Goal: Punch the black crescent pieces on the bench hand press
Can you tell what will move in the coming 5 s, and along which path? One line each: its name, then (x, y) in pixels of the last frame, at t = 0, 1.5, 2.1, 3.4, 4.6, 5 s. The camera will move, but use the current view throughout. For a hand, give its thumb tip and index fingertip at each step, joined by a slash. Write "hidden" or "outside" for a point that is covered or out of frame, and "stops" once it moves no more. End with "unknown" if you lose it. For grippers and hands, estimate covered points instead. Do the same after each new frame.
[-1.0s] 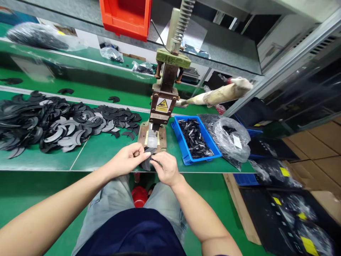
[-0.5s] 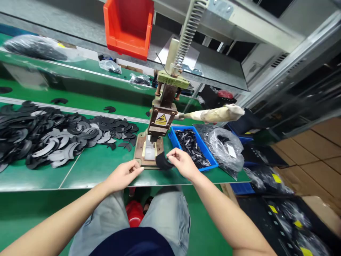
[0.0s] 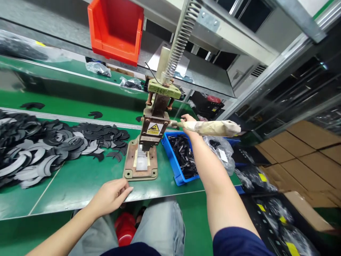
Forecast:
tape-wrapped press lever: (207, 128) (207, 128) (207, 128) (183, 155) (176, 155) (176, 152)
small black plastic strip: hidden (149, 192) (143, 199) hidden hidden hidden
black crescent piece: hidden hidden hidden hidden (118, 194) (113, 175)
left hand: (130, 188)/(124, 194) (147, 198)/(152, 187) (141, 204)/(146, 197) (136, 156)/(140, 156) (107, 206)/(119, 195) (110, 177)/(113, 170)

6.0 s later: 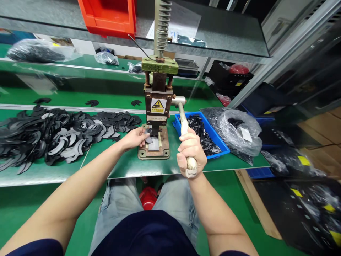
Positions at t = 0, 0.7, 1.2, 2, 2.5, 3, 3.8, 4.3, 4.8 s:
black crescent piece: hidden hidden hidden (128, 149) (129, 150) (141, 132) (146, 132) stops
left hand: (153, 135)/(146, 136) (154, 137)/(150, 135) (125, 123)/(130, 131) (127, 148)/(126, 139) (130, 154)/(128, 152) (146, 135)/(141, 137) (151, 134)/(148, 135) (150, 131)/(149, 135) (149, 131)/(148, 137)

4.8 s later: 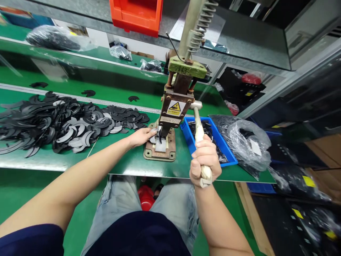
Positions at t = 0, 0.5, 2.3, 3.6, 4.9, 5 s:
tape-wrapped press lever: (200, 134) (200, 134) (249, 103) stops
small black plastic strip: hidden hidden (167, 182) (158, 174) hidden hidden
black crescent piece: (160, 137) (160, 137) (155, 181) (154, 176) hidden hidden
black crescent piece: (154, 132) (156, 132) (154, 168) (154, 167) hidden hidden
left hand: (159, 132)/(155, 137) (159, 134)/(156, 137) (159, 173)/(158, 180) (156, 170)/(153, 169) (142, 160)/(136, 167) (142, 160)/(135, 167)
right hand: (193, 160)/(194, 163) (195, 160)/(194, 163) (158, 178)/(158, 174) (161, 180)/(158, 176) (198, 116)/(201, 113) (199, 125)/(201, 122)

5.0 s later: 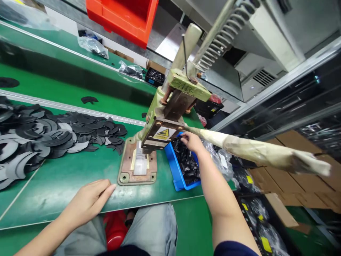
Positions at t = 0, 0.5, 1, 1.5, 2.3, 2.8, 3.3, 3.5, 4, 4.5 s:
tape-wrapped press lever: (253, 150) (253, 150) (253, 150) (253, 150) (253, 150) (250, 176) (190, 172) (191, 170) (191, 169) (192, 172)
small black plastic strip: hidden hidden (195, 170) (155, 214) (133, 160) (138, 154) hidden hidden hidden hidden
left hand: (114, 188)/(104, 198) (116, 190)/(104, 199) (117, 191)/(109, 198) (149, 224)/(153, 210) (128, 163)/(130, 160) (132, 158)/(136, 155) (135, 157)/(139, 156) (121, 141)/(122, 137) (116, 130)/(113, 131) (107, 147)/(101, 148)
right hand: (179, 140)/(180, 136) (178, 161)/(181, 157) (194, 171)/(193, 166) (161, 217)/(163, 214) (213, 181)/(241, 151) (257, 188)/(242, 165) (179, 204)/(182, 209) (181, 204)/(182, 207) (183, 205)/(182, 207) (184, 206)/(182, 207)

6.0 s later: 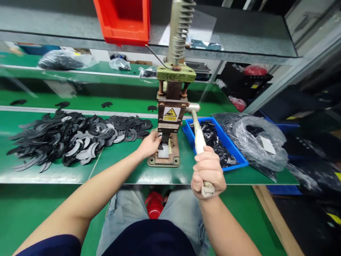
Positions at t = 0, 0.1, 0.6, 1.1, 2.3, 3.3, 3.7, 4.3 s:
tape-wrapped press lever: (200, 142) (200, 142) (199, 141) (199, 143) (199, 142) (199, 143) (219, 136) (229, 103)
black crescent piece: hidden (160, 141) (160, 142) (160, 142) (160, 142) (160, 142) (159, 142) (135, 183)
black crescent piece: hidden hidden hidden (143, 145) (154, 138) (156, 137) (156, 141) (147, 162)
right hand: (195, 174)/(195, 176) (195, 174)/(196, 176) (195, 173)/(196, 176) (196, 173)/(196, 176) (196, 174)/(196, 176) (197, 175)/(196, 176) (219, 153)/(225, 140) (153, 172)/(155, 164)

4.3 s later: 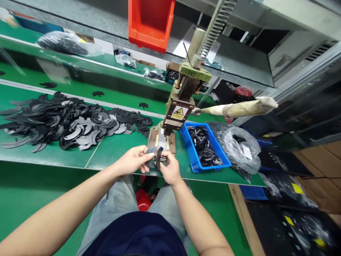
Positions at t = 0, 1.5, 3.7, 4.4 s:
small black plastic strip: (159, 158) (165, 165) hidden hidden
black crescent piece: (152, 162) (154, 175) hidden hidden
black crescent piece: (152, 152) (157, 161) hidden hidden
small black plastic strip: hidden hidden (207, 149) (177, 166)
left hand: (157, 155)/(148, 158) (164, 167)/(161, 166) (147, 167)/(142, 167) (180, 172)/(174, 169)
right hand: (156, 162)/(158, 156) (169, 167)/(165, 165) (206, 151)/(206, 151) (180, 161)/(177, 159)

